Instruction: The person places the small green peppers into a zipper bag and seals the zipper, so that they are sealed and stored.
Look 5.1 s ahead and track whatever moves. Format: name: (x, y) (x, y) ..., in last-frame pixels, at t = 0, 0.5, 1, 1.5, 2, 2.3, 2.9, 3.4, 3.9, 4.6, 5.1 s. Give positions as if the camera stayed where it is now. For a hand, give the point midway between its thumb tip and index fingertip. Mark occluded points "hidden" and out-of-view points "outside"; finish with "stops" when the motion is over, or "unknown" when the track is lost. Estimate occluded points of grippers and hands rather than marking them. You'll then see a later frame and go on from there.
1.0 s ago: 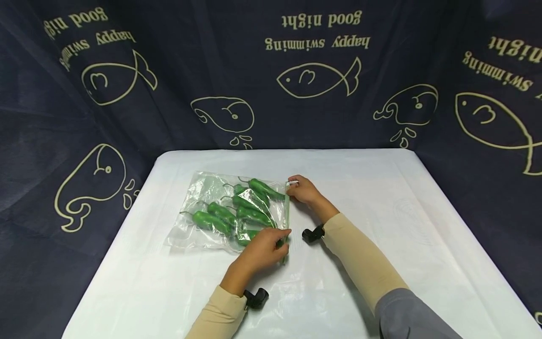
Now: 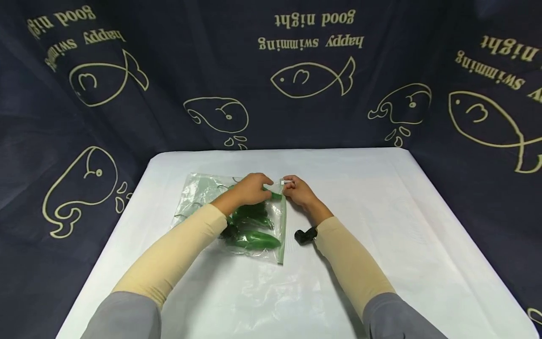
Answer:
left hand: (273, 188) (282, 175) (283, 172) (281, 178) (280, 183) (280, 183) (281, 183) (281, 182) stops

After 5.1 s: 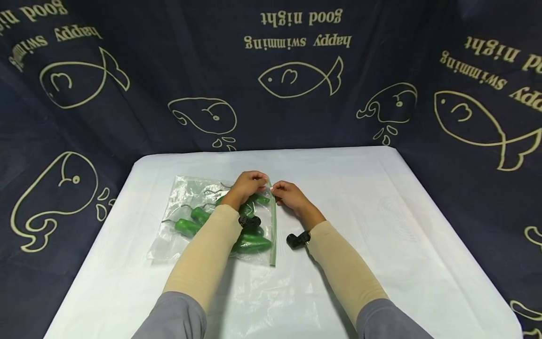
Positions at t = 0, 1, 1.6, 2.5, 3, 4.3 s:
right hand: (272, 191) (271, 194) (271, 197) (271, 200) (271, 202) (272, 206)

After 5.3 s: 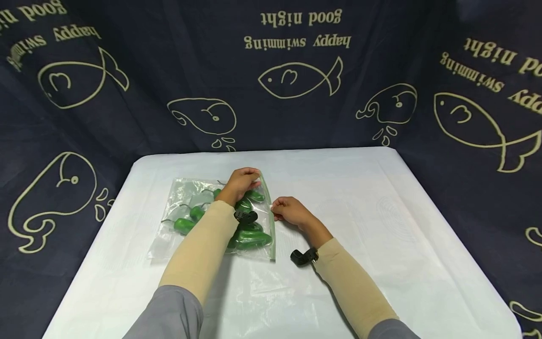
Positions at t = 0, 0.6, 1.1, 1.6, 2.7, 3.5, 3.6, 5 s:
right hand: (272, 211) (272, 213) (272, 215) (273, 218) (274, 221) (273, 222) (274, 222) (275, 231)

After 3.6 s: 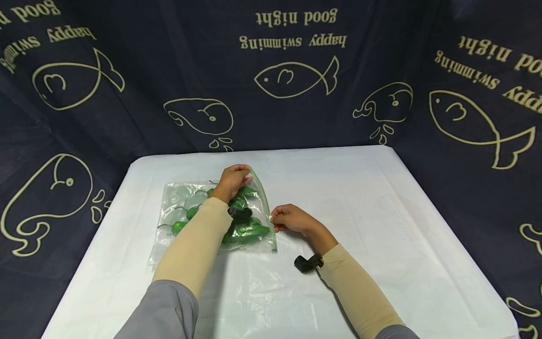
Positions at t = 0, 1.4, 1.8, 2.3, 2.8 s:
right hand: (271, 222) (273, 231) (275, 234) (275, 239) (278, 245)

